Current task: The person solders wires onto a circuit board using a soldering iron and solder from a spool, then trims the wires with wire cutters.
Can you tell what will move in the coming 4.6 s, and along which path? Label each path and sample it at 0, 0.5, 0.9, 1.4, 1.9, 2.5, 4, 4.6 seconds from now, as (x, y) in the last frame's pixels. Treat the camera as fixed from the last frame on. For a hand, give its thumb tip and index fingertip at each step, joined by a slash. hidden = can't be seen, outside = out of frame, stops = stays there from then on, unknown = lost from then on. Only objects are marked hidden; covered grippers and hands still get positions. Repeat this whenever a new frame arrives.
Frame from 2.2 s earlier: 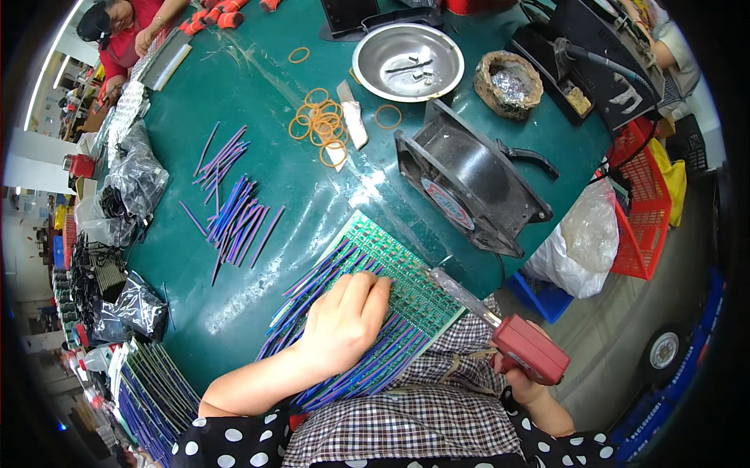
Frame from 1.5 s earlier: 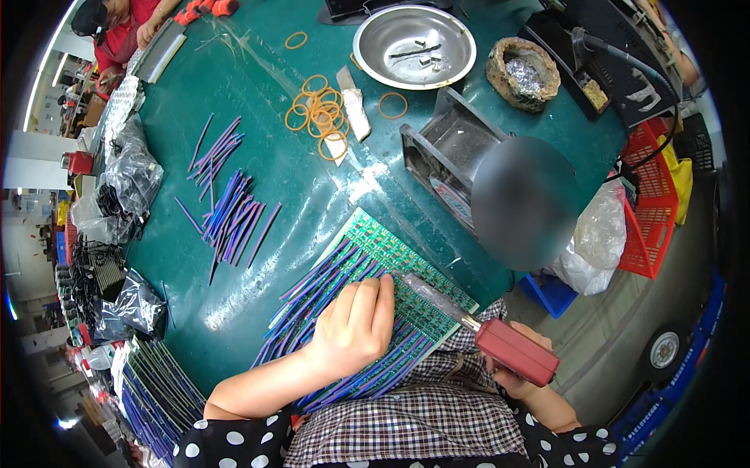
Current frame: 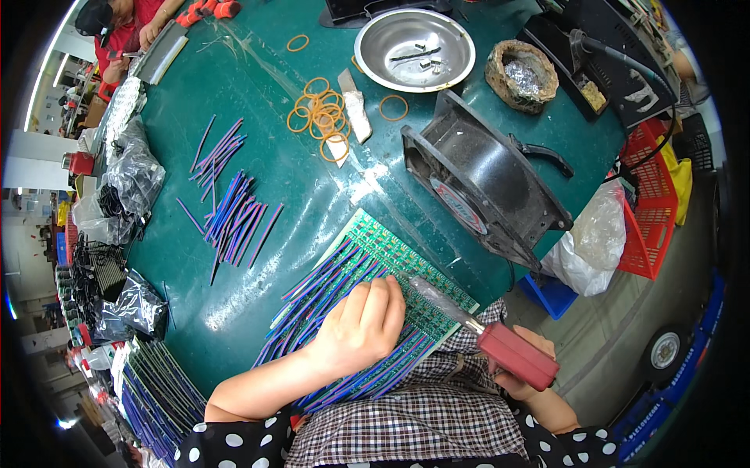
red soldering gun: (509, 351) (511, 352) (515, 351) (523, 340) (527, 347) (527, 351) (511, 353) (541, 338)
blue-purple wire: (265, 235) (265, 235) (265, 235) (265, 235) (268, 225) (385, 292) (389, 284) hidden
left hand: (381, 301)/(389, 278) (381, 300)/(391, 278) (381, 302)/(390, 279) (274, 232)/(267, 219) (271, 213)/(273, 207) (384, 309)/(393, 291) (387, 305)/(397, 285) (325, 261)/(319, 249)
right hand: (491, 387)/(500, 335) (486, 386)/(505, 336) (484, 383)/(506, 335) (497, 376)/(512, 327) (498, 379)/(520, 327) (503, 383)/(517, 329) (480, 383)/(507, 336) (521, 379)/(520, 333)

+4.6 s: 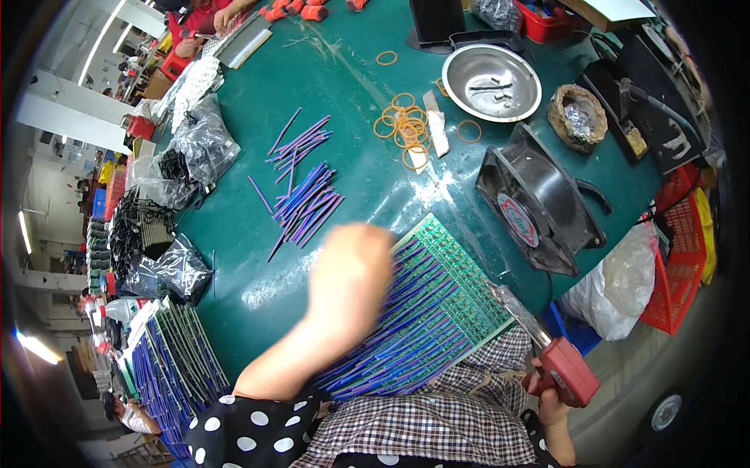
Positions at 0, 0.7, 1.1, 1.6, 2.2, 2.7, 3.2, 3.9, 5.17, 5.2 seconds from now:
red soldering gun: (562, 363) (558, 361) (559, 366) (556, 375) (556, 371) (552, 365) (539, 370) (521, 374) stops
green circuit board with wires: (420, 309) (420, 309) (420, 309) (413, 303) (377, 285) (388, 302) stops
blue-purple wire: hidden (332, 214) (382, 243) (386, 252) (391, 262) (396, 290) (406, 301) (406, 300) stops
left hand: (383, 256)/(381, 245) (330, 210)/(331, 211) (380, 249)/(385, 242) (439, 367)/(448, 320) (391, 278)/(387, 268) (398, 293)/(403, 283) (405, 315)/(415, 297) stops
right hand: (538, 398)/(543, 357) (536, 399)/(554, 344) (532, 403)/(556, 349) (523, 409)/(556, 352) (528, 405)/(553, 348) (518, 403)/(543, 346) (514, 402)/(538, 348) (482, 403)/(517, 354) (491, 404)/(509, 374) (492, 403)/(508, 375)

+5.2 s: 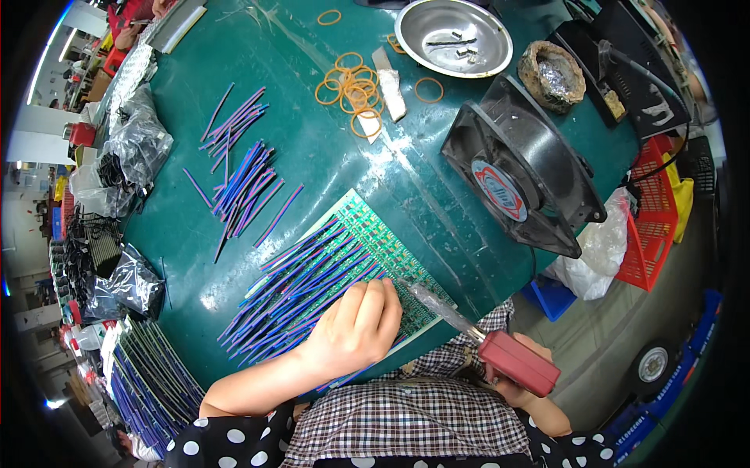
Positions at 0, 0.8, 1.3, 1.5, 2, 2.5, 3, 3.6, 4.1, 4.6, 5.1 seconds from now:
red soldering gun: (510, 357) (532, 343) (533, 341) (532, 340) (531, 343) (530, 352) (512, 359) (503, 357) (508, 361) stops
blue-purple wire: (279, 215) (279, 215) (263, 191) (260, 187) (320, 240) (382, 290) (382, 292) (382, 290) (384, 289) (384, 288) (381, 281)
left hand: (377, 301)/(382, 283) (303, 224)/(300, 218) (250, 164)/(253, 158) (245, 160)/(246, 153) (278, 214)/(286, 196) (381, 307)/(391, 291) (378, 313)/(387, 289) (380, 308)/(386, 290) (383, 300)/(385, 293) (381, 299)/(384, 294) (374, 309)/(384, 282)
right hand: (482, 384)/(494, 354) (518, 382)/(514, 331) (514, 380)/(517, 326) (515, 378)/(517, 325) (511, 380)/(513, 328) (508, 385)/(528, 327) (481, 394)/(501, 343) (470, 385)/(498, 338) (472, 392)/(502, 343) (478, 392)/(507, 343) (474, 389)/(503, 338)

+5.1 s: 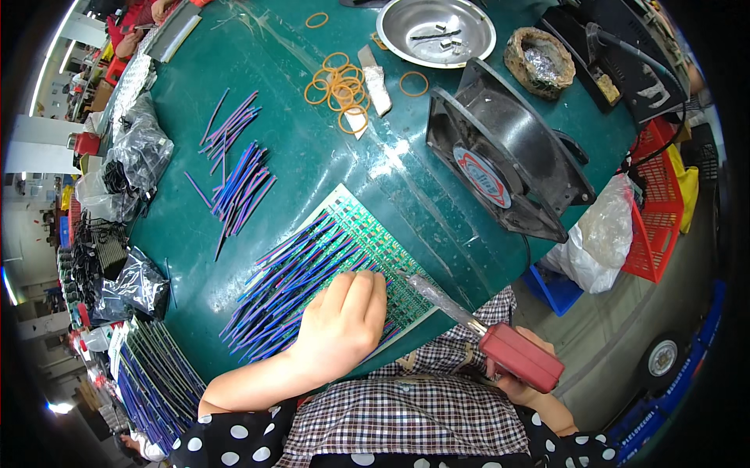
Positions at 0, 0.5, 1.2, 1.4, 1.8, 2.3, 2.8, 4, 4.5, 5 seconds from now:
red soldering gun: (512, 352) (500, 352) (528, 337) (527, 340) (530, 339) (529, 338) (526, 349) (514, 361) (504, 361) (511, 362)
blue-purple wire: hidden hidden hidden hidden (270, 197) (264, 196) (378, 292) (384, 288) stops
left hand: (370, 302)/(379, 275) (370, 303)/(380, 275) (278, 210)/(271, 195) (267, 196)/(266, 184) (273, 196)/(271, 188) (269, 197)/(270, 191) (374, 311)/(390, 290) (382, 309)/(386, 288) (384, 304)/(386, 288) (384, 312)/(388, 291)
right hand: (474, 384)/(503, 332) (467, 385)/(495, 332) (511, 375)/(511, 321) (506, 377)/(510, 324) (508, 377)/(514, 319) (503, 374)/(519, 316) (498, 382)/(519, 329) (494, 395)/(500, 351) (473, 392)/(500, 343) (477, 389)/(509, 343)

